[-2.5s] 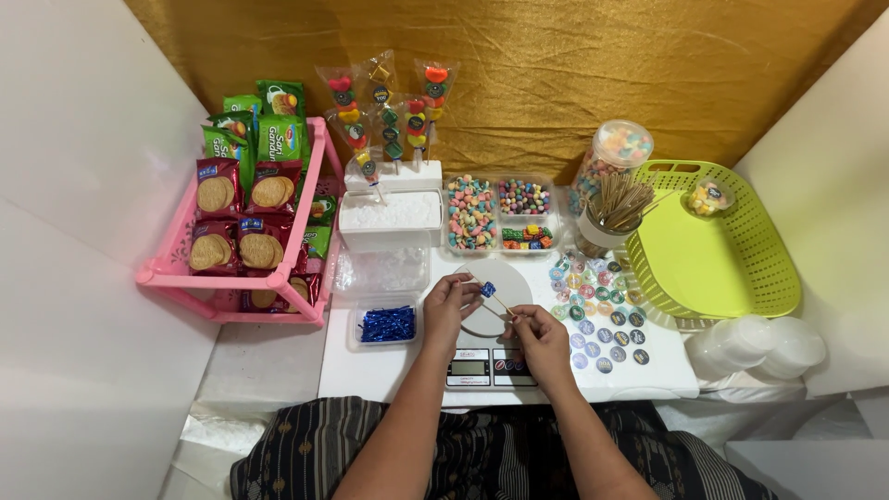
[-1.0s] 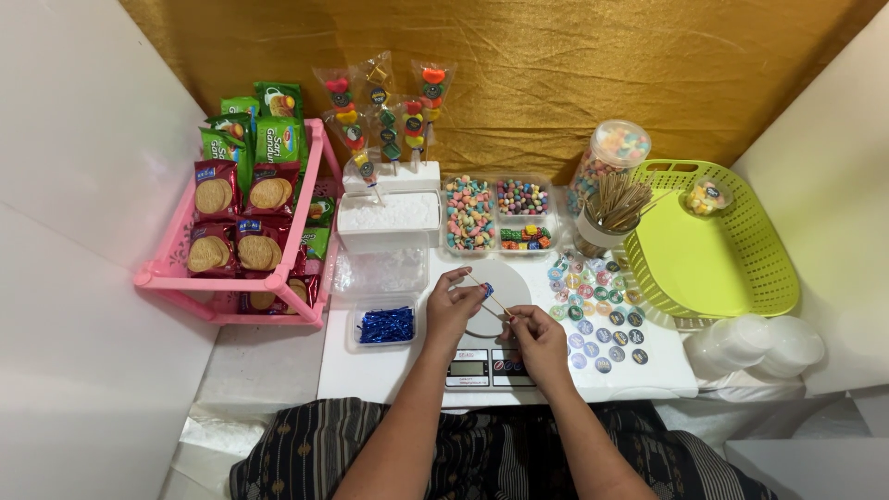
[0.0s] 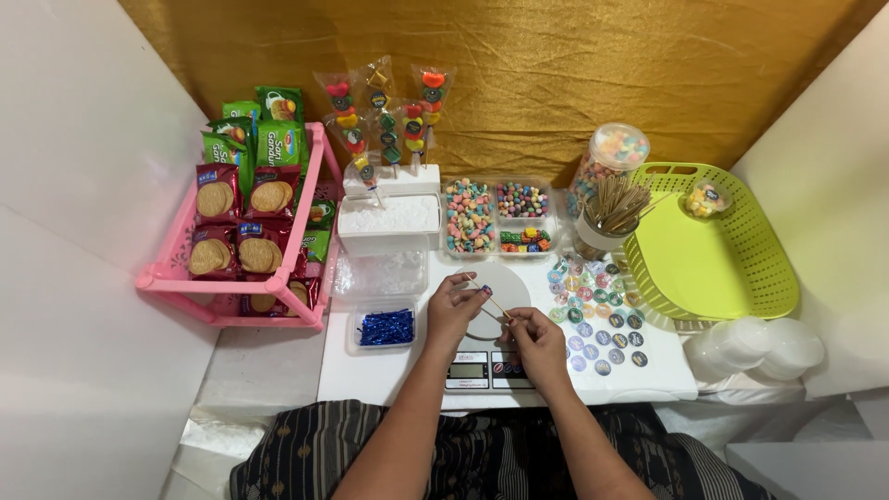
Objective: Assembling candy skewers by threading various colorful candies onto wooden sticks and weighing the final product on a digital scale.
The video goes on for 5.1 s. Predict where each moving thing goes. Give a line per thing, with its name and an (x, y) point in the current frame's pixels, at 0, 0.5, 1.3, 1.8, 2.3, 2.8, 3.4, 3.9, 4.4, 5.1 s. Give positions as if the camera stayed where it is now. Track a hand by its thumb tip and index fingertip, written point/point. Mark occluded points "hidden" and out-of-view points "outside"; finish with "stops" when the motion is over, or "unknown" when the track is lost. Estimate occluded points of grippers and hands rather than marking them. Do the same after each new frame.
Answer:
wooden skewer: (495, 303) (495, 303) (494, 302) (494, 303) (493, 302) (494, 302) (504, 297) (516, 298) stops
blue cube candy: (486, 290) (485, 290) (484, 289) (484, 290) (485, 289) (486, 290) (496, 286) (510, 284) stops
left hand: (489, 292)/(475, 277) (488, 293)/(473, 277) (486, 292)/(470, 276) (485, 292)/(469, 275) (487, 292)/(472, 276) (487, 293)/(475, 277) (462, 269)/(472, 286) (495, 248)/(506, 240) (523, 247)/(509, 246) (500, 235)/(506, 227)
right hand: (510, 321)/(501, 315) (509, 322)/(501, 316) (509, 322)/(501, 316) (510, 323)/(503, 316) (506, 323)/(500, 314) (507, 323)/(500, 313) (516, 318)/(509, 311) (526, 318)/(518, 313) stops

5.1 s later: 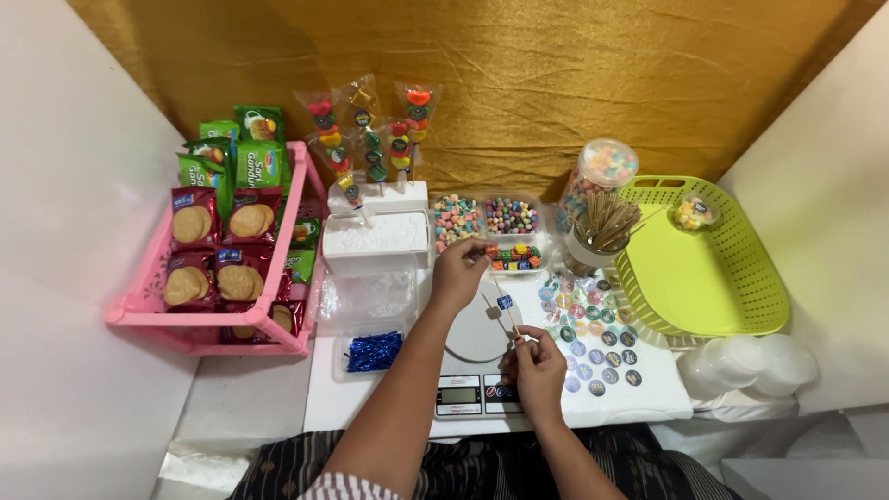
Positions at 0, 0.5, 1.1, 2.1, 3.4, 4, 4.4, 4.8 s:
wooden skewer: (510, 314) (501, 318) stops
blue cube candy: (504, 301) (494, 306) (485, 312) stops
orange cube candy: (490, 251) (463, 292) (461, 289) (469, 293) (476, 298) stops
left hand: (489, 254)/(496, 246) (457, 294)/(467, 271) (452, 291)/(456, 280) (462, 294)/(464, 285) (468, 299)/(457, 288) (473, 299)/(461, 288) stops

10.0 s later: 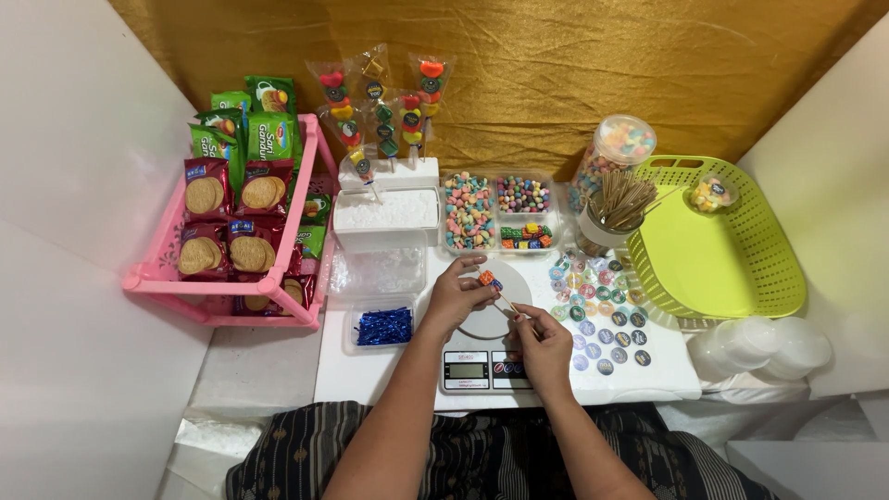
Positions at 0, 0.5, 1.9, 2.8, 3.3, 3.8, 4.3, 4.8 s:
yellow cube candy: hidden hidden hidden hidden hidden hidden (491, 227) (473, 262)
left hand: (495, 291)/(485, 260) (491, 280)/(483, 260) (485, 277)/(484, 257) (485, 241)/(484, 233) (514, 230)/(534, 225) (513, 228)/(528, 224) (487, 221)/(487, 227) (469, 264)/(470, 253)

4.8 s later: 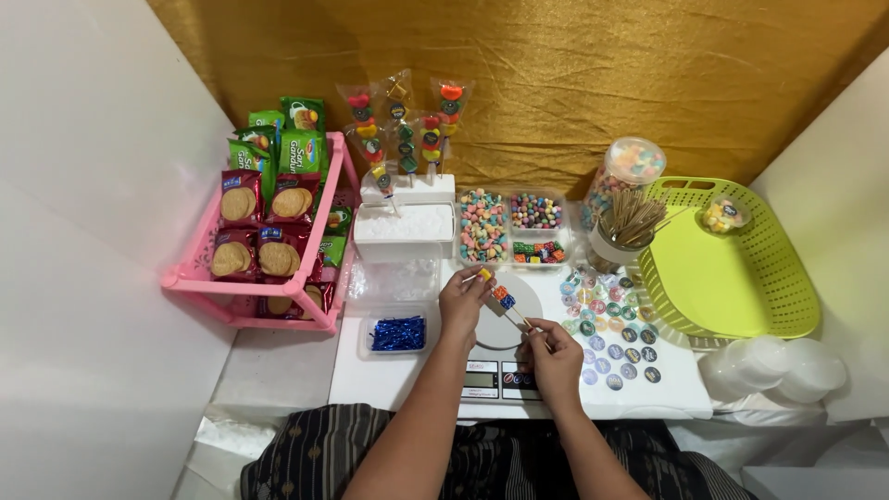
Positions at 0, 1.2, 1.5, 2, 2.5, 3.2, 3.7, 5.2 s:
left hand: (481, 277)/(482, 266) (487, 282)/(487, 274) (487, 283)/(489, 277) (490, 283)/(491, 277) (490, 285)/(491, 278) (490, 286)/(482, 272) (491, 282)/(483, 271) (501, 289)/(492, 276)

